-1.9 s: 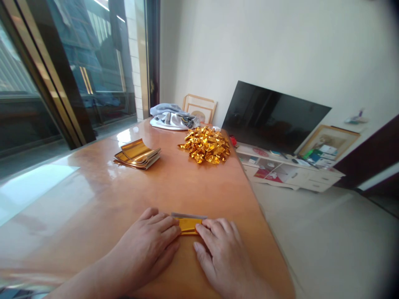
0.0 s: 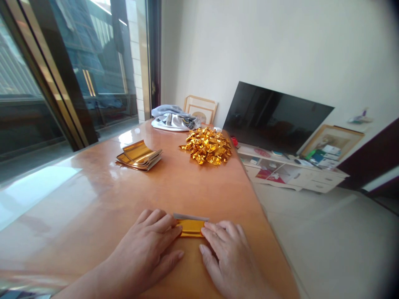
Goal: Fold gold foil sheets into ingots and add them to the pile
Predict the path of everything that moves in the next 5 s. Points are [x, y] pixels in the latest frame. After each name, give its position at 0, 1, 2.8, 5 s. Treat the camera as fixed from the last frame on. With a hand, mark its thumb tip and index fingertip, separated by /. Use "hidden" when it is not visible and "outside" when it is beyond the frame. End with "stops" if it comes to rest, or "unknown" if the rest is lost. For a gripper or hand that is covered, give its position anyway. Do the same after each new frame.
right hand: [206, 245]/[200, 232] [198, 257]/[196, 233] [202, 249]/[194, 244] [211, 233]/[211, 241]

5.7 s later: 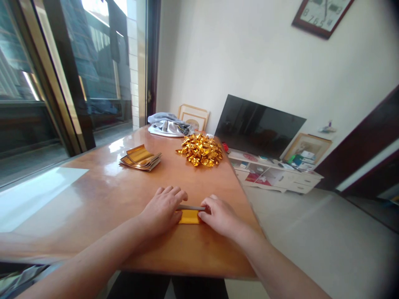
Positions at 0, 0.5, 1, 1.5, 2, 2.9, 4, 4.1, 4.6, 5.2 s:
gold foil sheet: [190, 215] [191, 211] [192, 192] [194, 196] [194, 198] [190, 201] [189, 195] stops
left hand: [178, 211]/[185, 204] [185, 211]/[189, 208] [184, 198]/[186, 192] [188, 197]/[187, 199] [190, 196]/[188, 197] [189, 200]/[189, 193] [186, 202]/[187, 196] [186, 201]/[188, 196] [172, 204]/[180, 208] [179, 202]/[178, 207]
right hand: [203, 214]/[204, 214] [204, 204]/[203, 207] [197, 195]/[198, 182] [198, 192]/[200, 186] [200, 192]/[201, 186] [201, 202]/[196, 200] [188, 211]/[184, 209] [189, 210]/[185, 210] [189, 208]/[189, 209] [190, 201]/[192, 206]

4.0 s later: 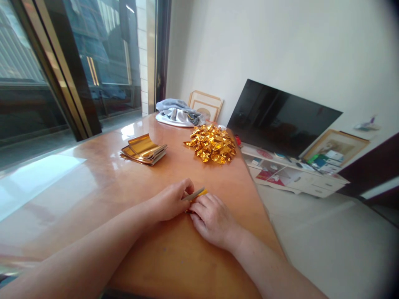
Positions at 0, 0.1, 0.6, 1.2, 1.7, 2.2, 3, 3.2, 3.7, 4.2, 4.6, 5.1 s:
left hand: [191, 203]/[192, 197] [191, 203]/[193, 198] [175, 205]/[184, 210] [183, 204]/[182, 208] [185, 203]/[181, 208] [186, 202]/[181, 207] [183, 203]/[182, 205] [182, 202]/[186, 201] [184, 202]/[189, 207] stops
right hand: [193, 215]/[189, 213] [194, 215]/[190, 213] [195, 212]/[194, 213] [196, 203]/[198, 209] [199, 210]/[191, 208] [198, 212]/[192, 207] [197, 214]/[192, 208] [197, 214]/[193, 209] [200, 217]/[195, 210] [200, 215]/[193, 208] [196, 216]/[191, 213] [206, 216]/[201, 216]

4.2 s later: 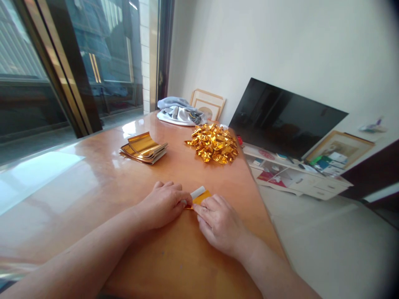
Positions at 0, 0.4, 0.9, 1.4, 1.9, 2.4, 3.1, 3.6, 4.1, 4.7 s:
gold foil sheet: [198, 197] [198, 197] [199, 199] [199, 198] [198, 199] [196, 199] [198, 204] [203, 200] [206, 200] [206, 202]
left hand: [185, 203]/[189, 207] [185, 203]/[190, 207] [183, 202]/[189, 207] [187, 204]/[188, 204] [183, 204]/[188, 205] [183, 202]/[183, 201] [180, 202]/[185, 199] [191, 202]/[196, 206] [197, 217]/[203, 213] [196, 211]/[198, 214]
right hand: [200, 217]/[193, 210] [196, 218]/[191, 215] [206, 218]/[201, 218] [205, 218]/[201, 218] [210, 208]/[208, 216] [209, 193]/[207, 192] [210, 202]/[206, 187] [210, 204]/[209, 191] [209, 202]/[210, 196] [216, 203]/[214, 202]

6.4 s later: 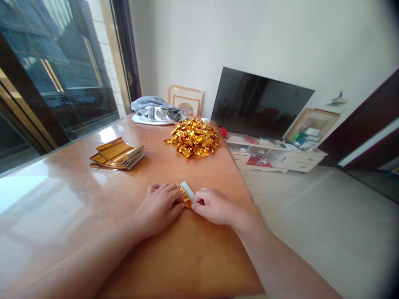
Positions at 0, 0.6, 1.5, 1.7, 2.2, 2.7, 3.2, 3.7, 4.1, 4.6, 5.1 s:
left hand: [182, 204]/[181, 207] [183, 202]/[180, 205] [183, 202]/[184, 204] [184, 201]/[187, 205] [184, 203]/[192, 204] [185, 202]/[192, 204] [186, 203]/[192, 204] [187, 203]/[192, 204] [181, 201]/[193, 204] [181, 202]/[192, 205] [180, 200]/[196, 197]
right hand: [197, 208]/[198, 212] [200, 206]/[199, 205] [201, 226]/[195, 218] [200, 229]/[195, 217] [197, 230]/[194, 215] [196, 212]/[192, 214] [200, 213]/[202, 218] [197, 210]/[197, 204] [196, 211]/[198, 210] [191, 209]/[196, 211] [188, 207]/[192, 208]

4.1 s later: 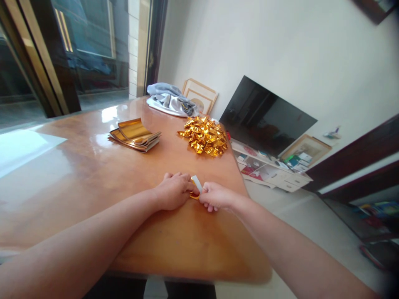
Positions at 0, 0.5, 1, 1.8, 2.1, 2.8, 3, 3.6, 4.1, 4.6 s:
gold foil sheet: [196, 188] [195, 186] [196, 186] [197, 190] [196, 186] [205, 195] [202, 215] outside [157, 292] outside
left hand: [190, 192]/[199, 197] [190, 193]/[198, 198] [189, 191]/[204, 191] [187, 186]/[197, 177] [189, 186]/[193, 180] [200, 187]/[195, 198] [199, 212]/[188, 223] outside outside outside
right hand: [200, 204]/[203, 204] [197, 201]/[202, 204] [194, 199]/[197, 200] [204, 188]/[207, 193] [203, 190]/[204, 193] [215, 200]/[217, 205] [220, 219]/[219, 222] outside outside/[195, 257] outside

